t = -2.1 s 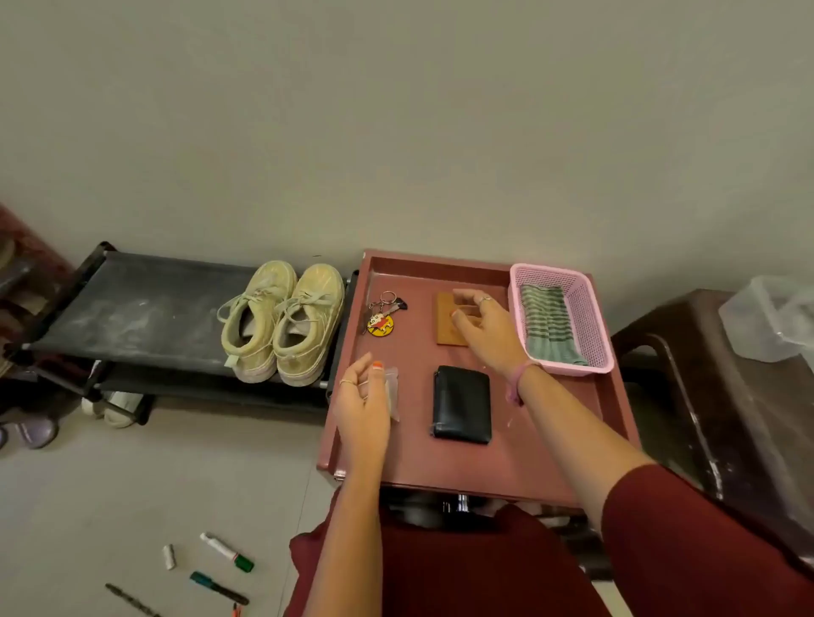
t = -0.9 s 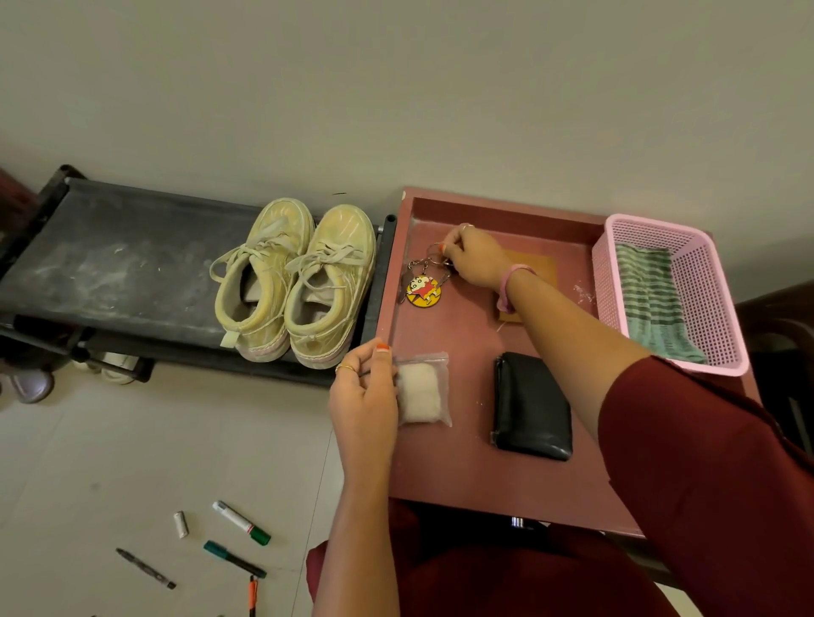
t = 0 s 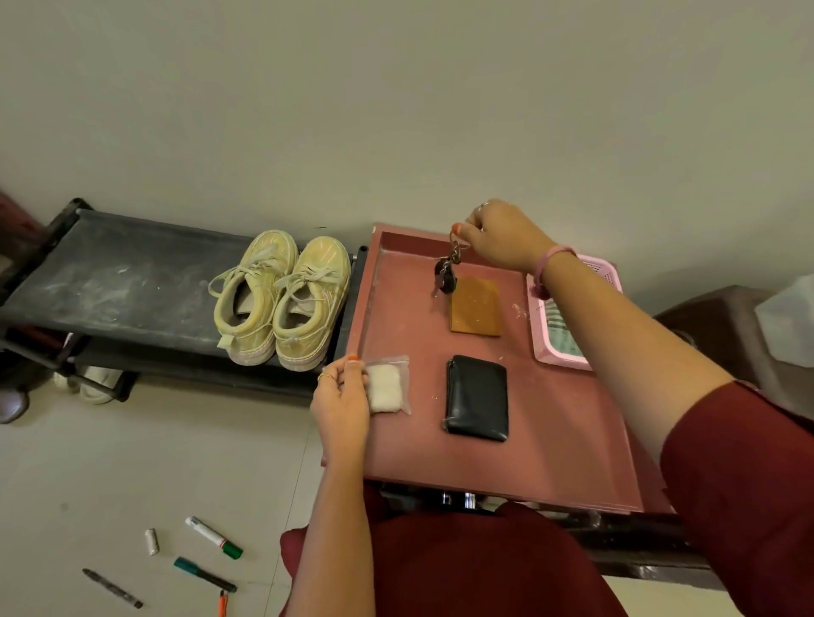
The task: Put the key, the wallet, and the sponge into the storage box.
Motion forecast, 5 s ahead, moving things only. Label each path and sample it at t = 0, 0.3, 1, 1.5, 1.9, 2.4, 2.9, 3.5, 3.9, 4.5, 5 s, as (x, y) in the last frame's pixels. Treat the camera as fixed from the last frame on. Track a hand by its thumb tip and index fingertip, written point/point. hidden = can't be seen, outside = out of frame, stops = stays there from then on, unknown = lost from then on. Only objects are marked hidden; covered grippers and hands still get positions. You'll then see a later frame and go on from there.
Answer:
key on keychain with round charm: (446, 270) (504, 215) outside outside outside outside outside outside outside (801, 335) (789, 338)
left hand: (352, 361)/(360, 356) (354, 370)/(364, 364) (369, 399)/(388, 390) (518, 425)/(537, 410) outside outside outside outside/(812, 276) outside/(785, 278) outside/(803, 295) outside/(790, 291)
right hand: (460, 223)/(484, 248) (512, 154)/(515, 179) outside outside outside outside outside outside outside outside outside

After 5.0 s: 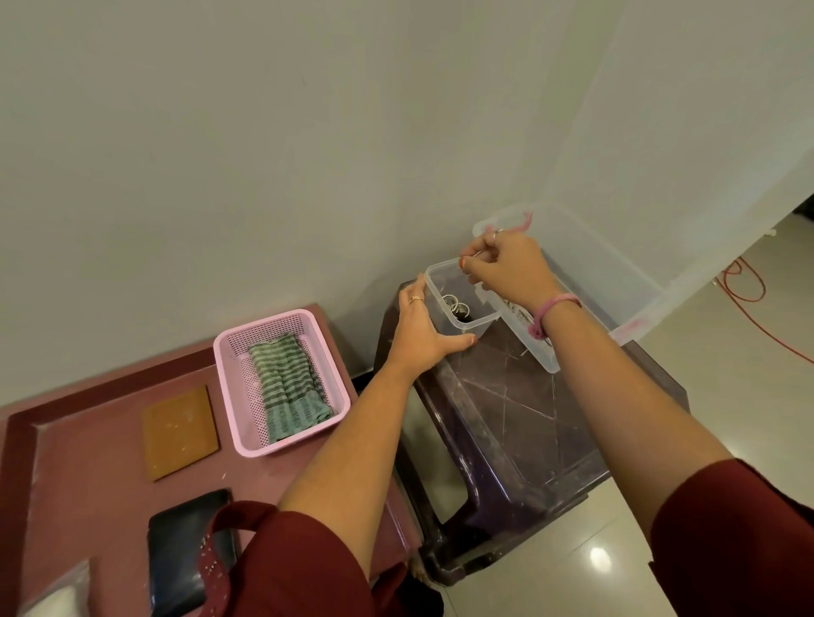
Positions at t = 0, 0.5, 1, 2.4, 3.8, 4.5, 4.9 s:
tan brown wallet: (181, 433) (181, 433) (181, 433) (172, 429) (294, 512) (411, 557) (492, 492)
black wallet: (186, 550) (186, 550) (186, 550) (186, 550) (152, 588) (362, 506) (500, 422)
left hand: (479, 341)/(424, 277) (392, 387)/(360, 338) (101, 600)/(90, 555) (141, 581)/(127, 568) (135, 614)/(158, 586) (335, 522)/(355, 478) (487, 434)/(434, 366)
right hand: (468, 263)/(466, 263) (473, 300)/(468, 297) (299, 456)/(288, 455) (165, 449)/(194, 436) (320, 542)/(324, 501) (448, 549)/(418, 501) (542, 463)/(529, 417)

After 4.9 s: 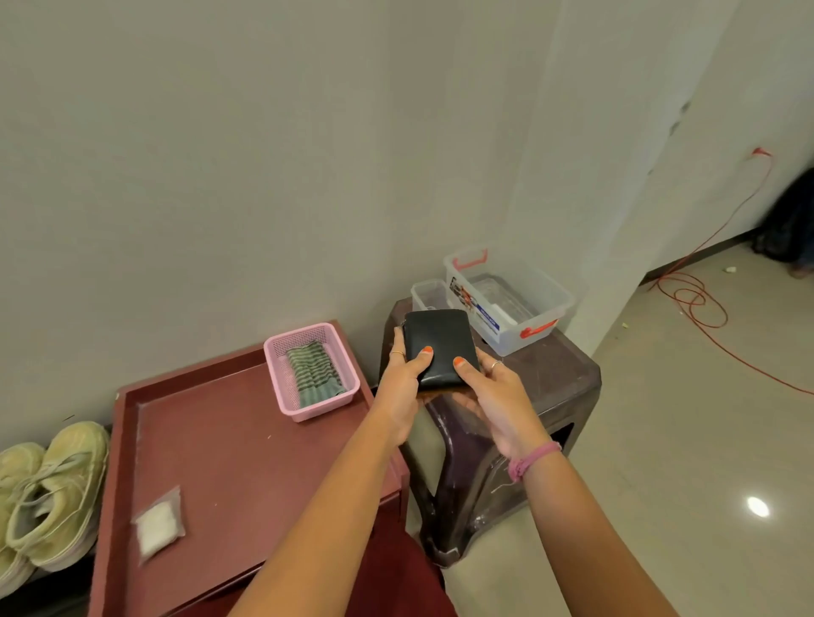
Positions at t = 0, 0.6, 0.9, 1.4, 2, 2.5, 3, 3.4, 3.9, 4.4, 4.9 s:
tan brown wallet: (439, 391) (486, 269) (496, 297) hidden hidden hidden hidden hidden hidden hidden hidden
black wallet: (440, 347) (511, 267) (506, 280) (491, 292) stops
white sponge in clear bag: (158, 527) (158, 527) (158, 527) (158, 527) (158, 527) (158, 527) (158, 527) (158, 527) (158, 525) (162, 511) (226, 471)
left hand: (432, 351)/(406, 324) (496, 289)/(486, 277) (517, 331)/(498, 304) (515, 332)/(501, 308) (507, 326)/(492, 294) (411, 382)/(399, 353) (193, 516)/(182, 496) (94, 581)/(92, 572) (89, 583)/(89, 571) (117, 562)/(119, 554) (201, 484)/(207, 488)
right hand: (457, 360)/(455, 344) (527, 278)/(523, 274) (518, 284)/(516, 282) (507, 294)/(507, 293) (505, 287)/(505, 285) (432, 316)/(429, 305) (295, 430)/(291, 418) (237, 484)/(237, 471) (150, 513)/(179, 502) (168, 506)/(173, 491) (259, 451)/(259, 446)

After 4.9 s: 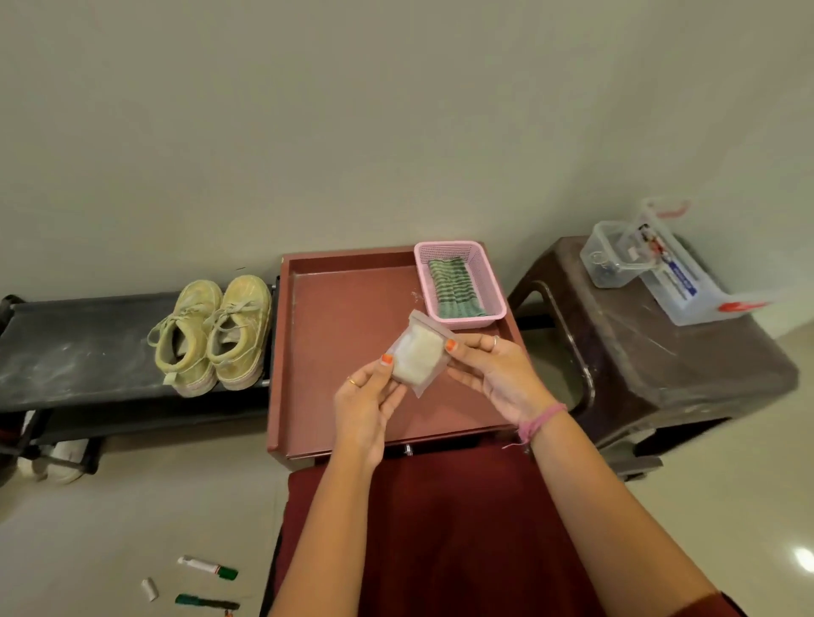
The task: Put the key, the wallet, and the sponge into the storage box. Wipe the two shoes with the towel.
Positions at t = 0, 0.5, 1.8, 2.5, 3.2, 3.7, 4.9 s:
white sponge in clear bag: (418, 354) (615, 311) (709, 285) (701, 297) stops
left hand: (395, 359)/(400, 363) (578, 300)/(584, 308) (718, 303)/(714, 289) (716, 302)/(713, 285) (680, 271)/(674, 267) (476, 329)/(476, 320) (362, 363)/(366, 357)
right hand: (454, 345)/(452, 340) (644, 303)/(633, 299) (728, 282)/(725, 279) (730, 288)/(729, 285) (739, 232)/(738, 231) (608, 272)/(604, 271) (452, 296)/(463, 295)

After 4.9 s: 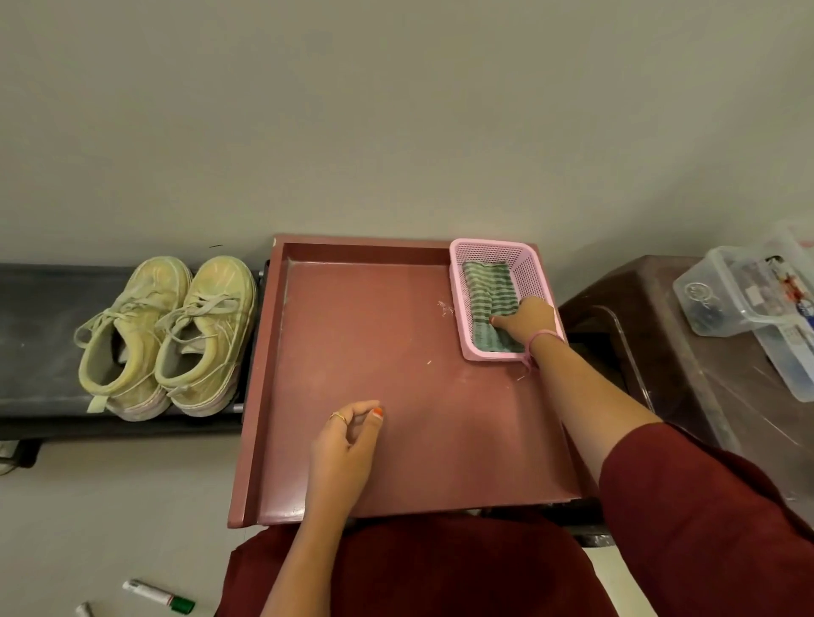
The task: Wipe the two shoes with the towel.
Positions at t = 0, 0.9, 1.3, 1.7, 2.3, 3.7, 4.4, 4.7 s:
green striped towel: (492, 303) (524, 288) (532, 342) (463, 543) (461, 598) (492, 567) (360, 479) (339, 428)
left hand: (374, 411)/(380, 403) (364, 420)/(368, 412) (404, 454)/(406, 436) (442, 515)/(458, 480) (454, 575)/(452, 497) outside/(481, 586) (375, 588)/(326, 513) (234, 482)/(215, 445)
right hand: (495, 316)/(508, 316) (554, 250)/(526, 267) (557, 335)/(532, 308) (510, 488)/(461, 464) (499, 554)/(509, 489) (547, 412)/(492, 419) (388, 429)/(318, 432) (359, 389)/(318, 380)

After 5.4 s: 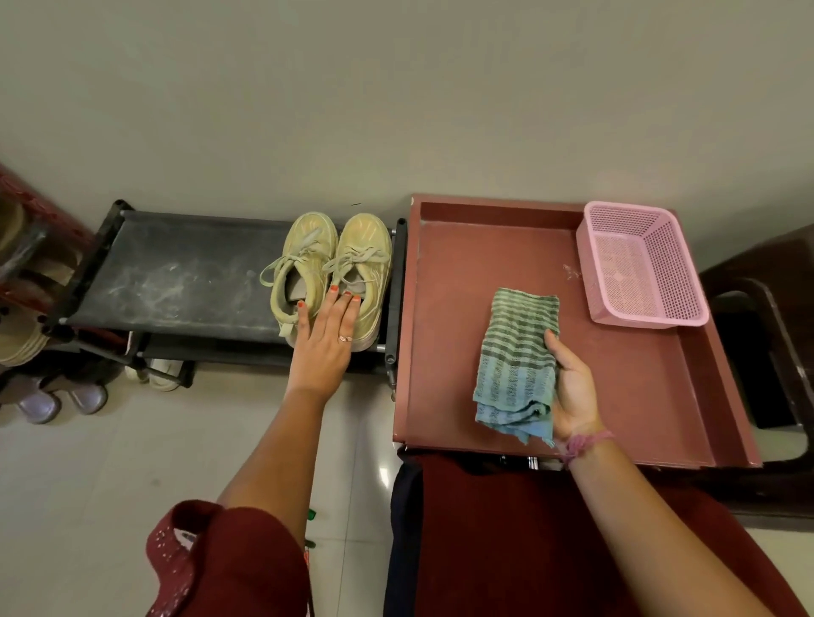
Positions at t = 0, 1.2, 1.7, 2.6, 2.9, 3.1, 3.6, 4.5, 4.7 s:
green striped towel: (518, 363) (739, 472) (764, 518) (743, 416) (636, 403) (636, 424) (631, 386) (628, 405) (605, 432)
pale yellow sneaker: (360, 277) (521, 390) (596, 463) (600, 403) (573, 424) (618, 363) (587, 425) (584, 416) (584, 393)
left hand: (330, 349)/(347, 298) (523, 497)/(527, 348) (601, 570)/(623, 416) (629, 492)/(610, 353) (627, 480)/(612, 357) (643, 487)/(649, 364) (636, 492)/(625, 382) (612, 477)/(614, 379) (591, 475)/(593, 374)
right hand: (537, 335)/(503, 330) (804, 458)/(755, 413) outside/(778, 447) (741, 426)/(715, 382) (645, 462)/(637, 392) (639, 481)/(628, 407) (645, 442)/(635, 373) (637, 415)/(631, 358) (636, 467)/(624, 411)

